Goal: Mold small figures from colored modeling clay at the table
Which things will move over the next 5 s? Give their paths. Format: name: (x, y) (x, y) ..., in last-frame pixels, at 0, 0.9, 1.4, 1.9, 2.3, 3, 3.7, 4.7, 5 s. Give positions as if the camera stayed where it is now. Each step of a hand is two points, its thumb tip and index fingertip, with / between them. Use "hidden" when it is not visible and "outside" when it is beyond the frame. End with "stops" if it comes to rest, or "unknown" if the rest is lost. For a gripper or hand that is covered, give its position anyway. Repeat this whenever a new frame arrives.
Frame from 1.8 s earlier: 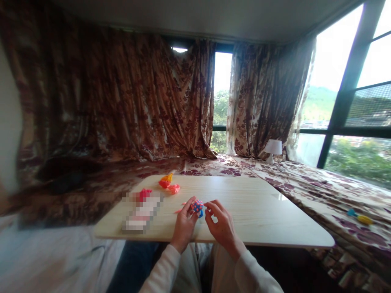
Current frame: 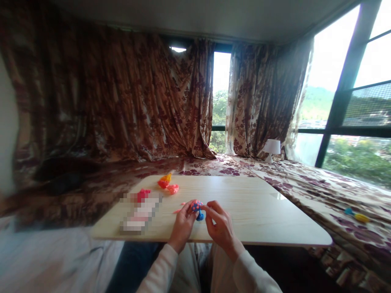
blue clay mushroom with pink dots: (198, 209) (198, 211) (198, 212) (196, 211) (197, 210) (196, 210) (202, 207) (226, 196) (268, 193)
left hand: (200, 210)/(198, 201) (198, 211)/(199, 202) (200, 212)/(200, 202) (195, 209)/(197, 200) (195, 208)/(199, 201) (195, 207)/(197, 199) (202, 212)/(199, 199) (191, 203)/(193, 199) (194, 205)/(195, 201)
right hand: (209, 214)/(198, 206) (205, 211)/(200, 208) (205, 210)/(202, 212) (205, 211)/(200, 212) (205, 211)/(200, 210) (208, 209)/(203, 204) (205, 213)/(201, 208) (224, 198)/(223, 194) (263, 193)/(264, 186)

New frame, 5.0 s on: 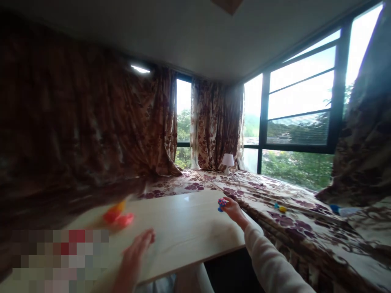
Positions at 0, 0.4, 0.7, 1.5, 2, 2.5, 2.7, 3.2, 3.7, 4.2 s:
coral clay lump: (124, 221) (124, 221) (124, 221) (124, 221) (124, 221) (124, 221) (124, 221) (124, 221) (130, 222) (132, 219)
left hand: (149, 237)/(152, 230) (151, 237)/(153, 231) (151, 236)/(152, 231) (154, 243)/(159, 235) (118, 214)/(124, 213) (142, 235)/(145, 235) (137, 237)/(142, 239) (137, 245)/(140, 248) (133, 221)/(132, 221) (134, 222)/(137, 220)
right hand: (218, 206)/(219, 199) (225, 213)/(223, 205) (226, 213)/(224, 202) (218, 212)/(215, 203) (180, 236)/(173, 236) (180, 238)/(172, 239) (179, 238)/(172, 240) (179, 238)/(172, 241) (178, 239)/(172, 242) (176, 236)/(171, 237)

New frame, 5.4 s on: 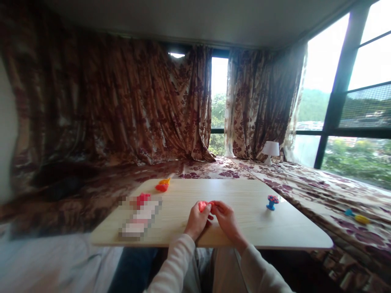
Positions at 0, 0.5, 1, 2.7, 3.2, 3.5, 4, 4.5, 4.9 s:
coral clay lump: (203, 207) (202, 212) (199, 208) hidden hidden hidden (196, 215) (196, 208) (198, 207)
left hand: (210, 203)/(208, 206) (203, 199)/(203, 212) (197, 199)/(201, 199) unknown

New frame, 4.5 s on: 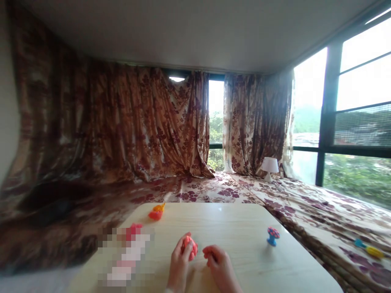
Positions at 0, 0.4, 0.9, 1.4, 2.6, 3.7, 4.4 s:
coral clay lump: (191, 247) (193, 246) (194, 253) (192, 251) (200, 248) (200, 241) (198, 243)
left hand: (192, 240)/(192, 235) (201, 239)/(199, 239) (193, 237)/(194, 256) (193, 241)/(195, 238) unknown
right hand: (208, 255)/(202, 256) (208, 254)/(202, 255) (209, 256)/(201, 255) (209, 255)/(201, 255) (201, 249)/(200, 244) (207, 240)/(206, 232) (197, 251)/(198, 234)

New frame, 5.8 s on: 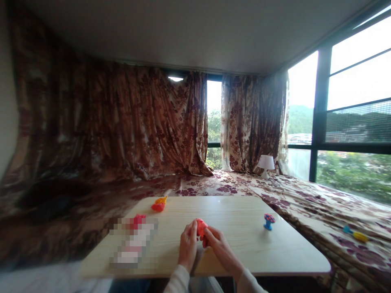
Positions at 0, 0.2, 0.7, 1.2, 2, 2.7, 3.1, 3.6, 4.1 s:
coral clay lump: (201, 229) (198, 226) (194, 227) (191, 229) (210, 235) (211, 228) (210, 233) (204, 237) (201, 231)
left hand: (197, 222)/(201, 221) (203, 223)/(203, 221) (200, 223)/(197, 221) (197, 224)/(196, 233) (213, 239)/(213, 234) (200, 221)/(200, 218) (210, 223)/(213, 219) (204, 221)/(205, 236) (198, 220)/(201, 218)
right hand: (205, 226)/(201, 240) (202, 228)/(198, 236) (199, 233)/(197, 232) (207, 229)/(204, 227) (208, 223)/(204, 222) (213, 216)/(207, 222) (215, 215)/(211, 213) (212, 217)/(208, 217) (211, 217)/(205, 221)

